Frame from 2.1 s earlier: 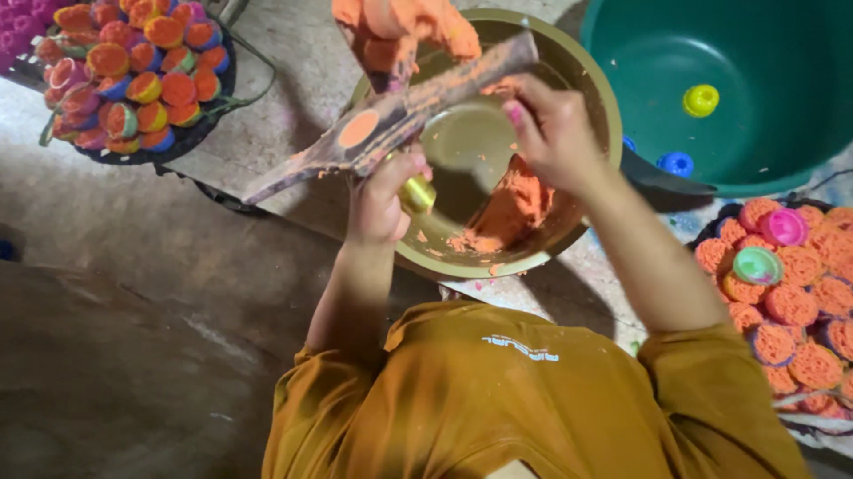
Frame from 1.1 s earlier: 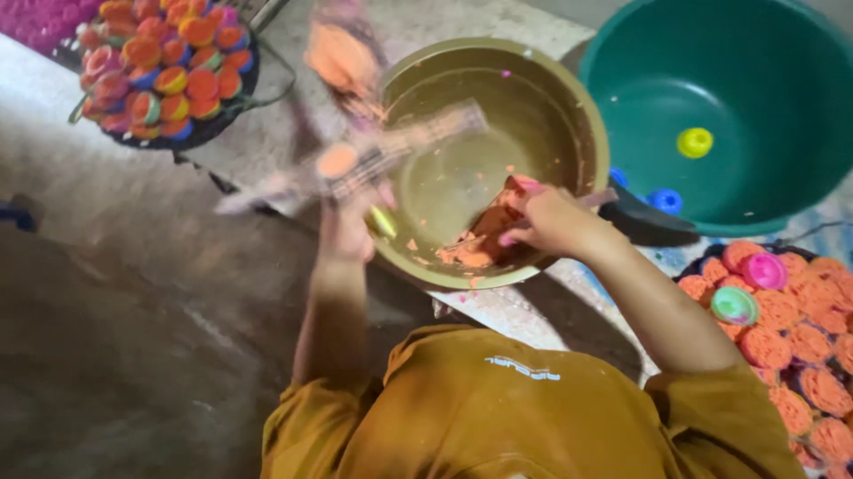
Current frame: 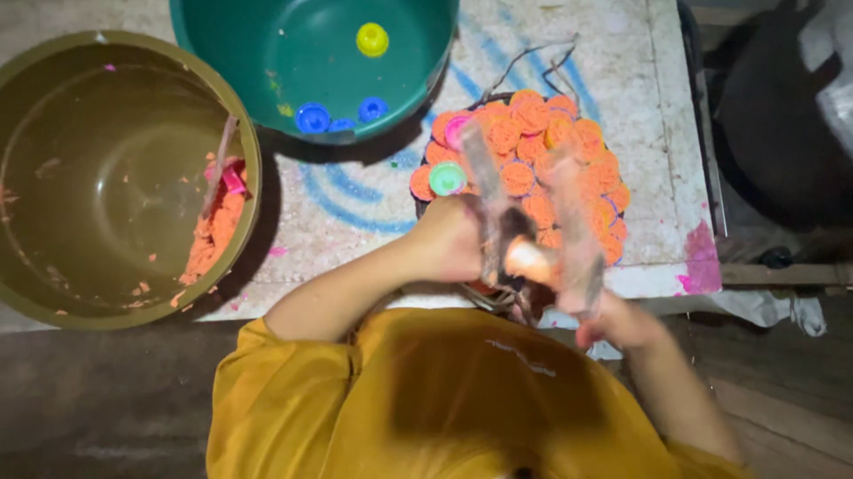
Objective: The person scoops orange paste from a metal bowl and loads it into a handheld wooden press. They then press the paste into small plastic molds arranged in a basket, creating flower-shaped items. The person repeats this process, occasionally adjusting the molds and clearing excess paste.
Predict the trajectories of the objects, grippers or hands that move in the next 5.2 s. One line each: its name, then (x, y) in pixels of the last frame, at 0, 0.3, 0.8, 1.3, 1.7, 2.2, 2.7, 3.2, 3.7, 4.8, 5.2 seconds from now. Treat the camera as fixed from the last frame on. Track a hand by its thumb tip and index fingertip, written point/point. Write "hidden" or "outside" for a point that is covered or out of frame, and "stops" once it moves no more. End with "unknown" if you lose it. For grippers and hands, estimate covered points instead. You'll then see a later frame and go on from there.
wooden press with brass nozzle: (526, 259) (669, 266) (702, 296) (654, 295) (672, 289) (716, 223) (545, 238) (525, 185) (513, 182) (528, 168) (562, 170)
black basket of orange-filled molds: (522, 189) (522, 189) (522, 189) (533, 198) (527, 196) (545, 204) (554, 179) stops
pink plastic mold: (460, 130) (460, 130) (460, 130) (460, 130) (460, 130) (460, 130) (460, 130) (460, 130) (460, 130) (460, 130) (471, 175)
left hand: (495, 267)/(501, 243) (427, 136)/(433, 109) (415, 151)/(417, 134) (428, 152)/(434, 155) (433, 166)/(432, 165) (431, 233)/(436, 231) (448, 110)/(532, 88) (433, 129)/(449, 115) (426, 117)/(444, 115) (442, 96)/(468, 93) (467, 183)/(475, 160)
right hand: (575, 328)/(539, 251) (614, 329)/(624, 279) (638, 333)/(677, 312) (600, 316)/(628, 305) (613, 312)/(655, 305) (674, 267)/(705, 241) (626, 247)/(573, 261) (574, 197)/(579, 256) (551, 197)/(562, 241) (575, 186)/(588, 226) (604, 205)/(569, 218)

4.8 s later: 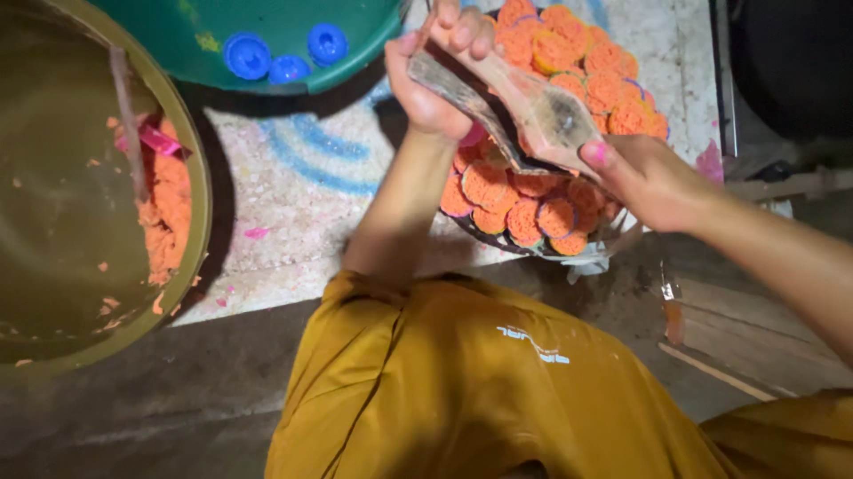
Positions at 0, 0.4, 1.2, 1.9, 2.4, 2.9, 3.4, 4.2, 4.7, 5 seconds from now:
wooden press with brass nozzle: (536, 129) (575, 123) (691, 213) (605, 145) (537, 86) (512, 77) (521, 87) (513, 84) (521, 78) (579, 37)
left hand: (412, 33)/(449, 27) (452, 144)/(459, 109) (458, 113)/(451, 111) (408, 144)/(399, 117) outside/(417, 3) outside/(398, 16) (384, 4)/(412, 23) outside/(411, 7) (421, 73)/(451, 87) (424, 149)/(399, 85)
right hand: (596, 148)/(604, 190) (634, 174)/(579, 179) (703, 281)/(665, 207) (672, 193)/(587, 189) (595, 78)/(596, 149) (567, 76)/(580, 111) (570, 90)/(586, 133) (561, 89)/(562, 114) (574, 99)/(580, 128) (624, 78)/(596, 115)

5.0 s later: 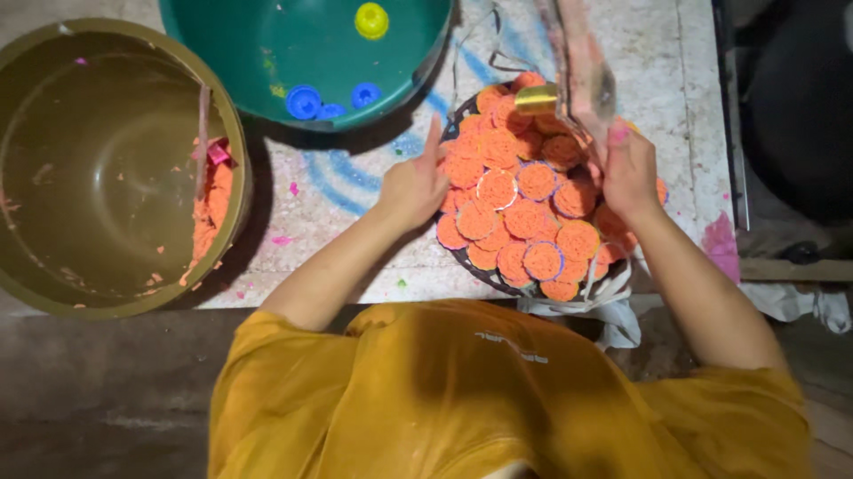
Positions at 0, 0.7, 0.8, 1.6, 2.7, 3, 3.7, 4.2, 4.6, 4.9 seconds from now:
wooden press with brass nozzle: (584, 93) (381, 332) (336, 356) (65, 154) outside outside outside outside outside outside
yellow plastic mold: (372, 20) (372, 20) (372, 20) hidden (351, 41) (280, 94) (261, 59) hidden hidden hidden
blue plastic mold: (303, 102) (303, 102) (303, 102) (303, 102) (303, 102) (303, 102) (303, 102) (303, 102) (289, 90) (357, 83)
blue plastic mold: (331, 112) (331, 112) (331, 112) (331, 112) (331, 112) (331, 112) (318, 118) (287, 86) (291, 85) (367, 78)
left hand: (446, 172)/(431, 118) (412, 294)/(425, 298) (320, 339)/(345, 322) (144, 247)/(164, 232) (30, 223)/(37, 206) (19, 224)/(37, 206) (13, 223)/(2, 174) (31, 226)/(24, 192) (32, 219)/(32, 193) (41, 224)/(15, 186)
right hand: (620, 128)/(599, 161) (423, 304)/(419, 235) (396, 346)/(404, 302) outside (360, 46)/(327, 23) (319, 103)/(294, 65) (323, 132)/(311, 131) (268, 85)/(255, 50) (293, 108)/(269, 75) (342, 130)/(325, 100)

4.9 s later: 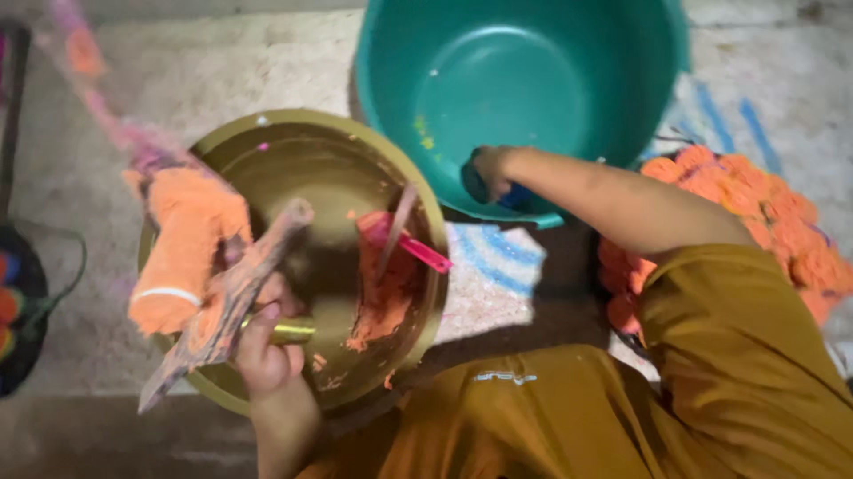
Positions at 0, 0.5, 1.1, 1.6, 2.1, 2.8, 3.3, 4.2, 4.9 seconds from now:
wooden press with brass nozzle: (203, 286) (199, 277) (278, 291) (264, 295) (298, 343) (326, 324) (186, 408) (201, 364) (198, 361)
wooden scooping stick: (396, 232) (396, 232) (396, 232) (396, 232) (396, 232) (396, 232) (396, 232) (455, 260) (448, 272)
yellow plastic mold: hidden (786, 185) (716, 258) (706, 268) stops
blue plastic mold: (538, 172) (810, 199) (790, 229) (790, 229) (790, 229) (790, 229) (790, 229) hidden hidden
blue plastic mold: (533, 164) (825, 188) (749, 269) (850, 268) outside outside outside hidden hidden
blue plastic mold: (514, 196) (514, 196) (514, 196) (514, 196) (543, 181) (745, 319) (728, 280) stops
left hand: (265, 323)/(242, 284) (239, 330)/(243, 311) (319, 328)/(297, 284) (307, 338)/(295, 306) (362, 363)/(333, 314) (367, 334)/(374, 321) (253, 408)/(246, 381) (215, 342)/(180, 333) (224, 329)/(180, 324)
right hand: (487, 205)/(467, 172) (772, 217)/(799, 167) (713, 294)/(740, 239) (786, 283)/outside (534, 180)/(521, 169) (793, 313)/(807, 301) (491, 305)/(478, 272) (431, 282)/(425, 267) (417, 295)/(414, 282)

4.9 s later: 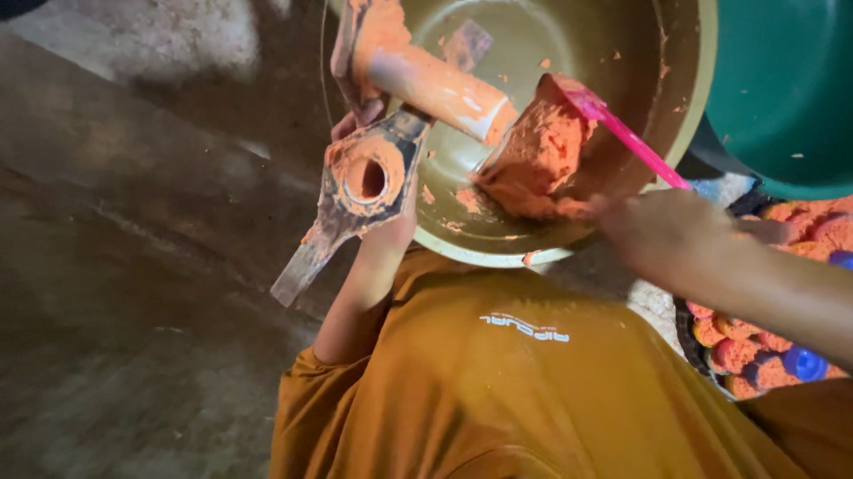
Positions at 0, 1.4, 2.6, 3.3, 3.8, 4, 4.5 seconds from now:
wooden press with brass nozzle: (371, 160) (388, 143) (447, 166) (471, 140) (459, 131) (449, 135) (372, 27)
wooden scooping stick: (653, 218) (595, 226) (703, 213) (729, 203) (716, 206) (713, 234) (506, 211)
left hand: (415, 142)/(376, 106) (419, 145)/(404, 125) (477, 156)/(456, 84) (463, 136)/(492, 95) (469, 156)/(463, 79) (448, 125)/(452, 74) (423, 61)/outside
right hand: (615, 224)/(605, 208) (596, 235)/(563, 211) (717, 239)/(670, 196) (625, 223)/(607, 181) (596, 204)/(605, 181) (604, 231)/(590, 199) (524, 231)/(507, 202)

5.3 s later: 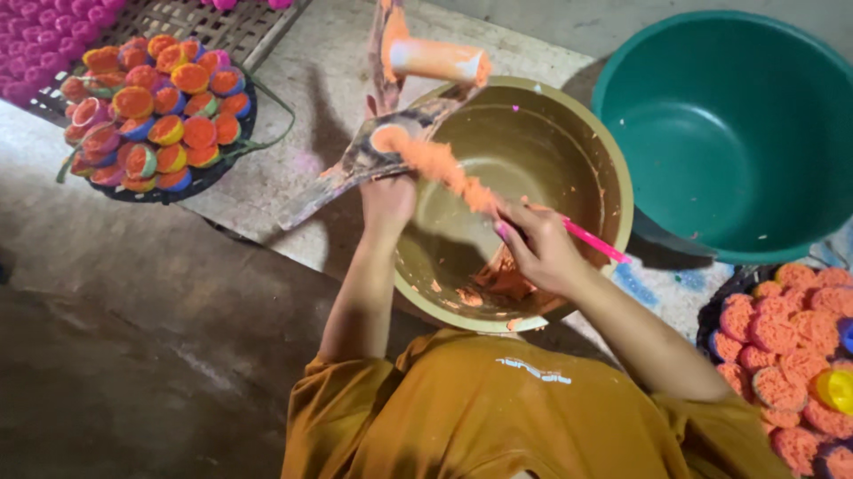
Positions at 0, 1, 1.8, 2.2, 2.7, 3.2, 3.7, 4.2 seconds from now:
wooden press with brass nozzle: (389, 130) (453, 210) (422, 162) (364, 121) (636, 304) outside outside outside
wooden scooping stick: (490, 204) (566, 219) (518, 196) (578, 242) (549, 239) stops
left hand: (412, 162)/(401, 132) (467, 235)/(472, 188) (437, 175)/(422, 136) (392, 147)/(382, 121) (600, 341)/(616, 299) outside outside outside
right hand: (506, 225)/(497, 217) (513, 240)/(517, 230) (516, 219)/(509, 209) (551, 253)/(559, 231) outside/(815, 166) outside outside outside

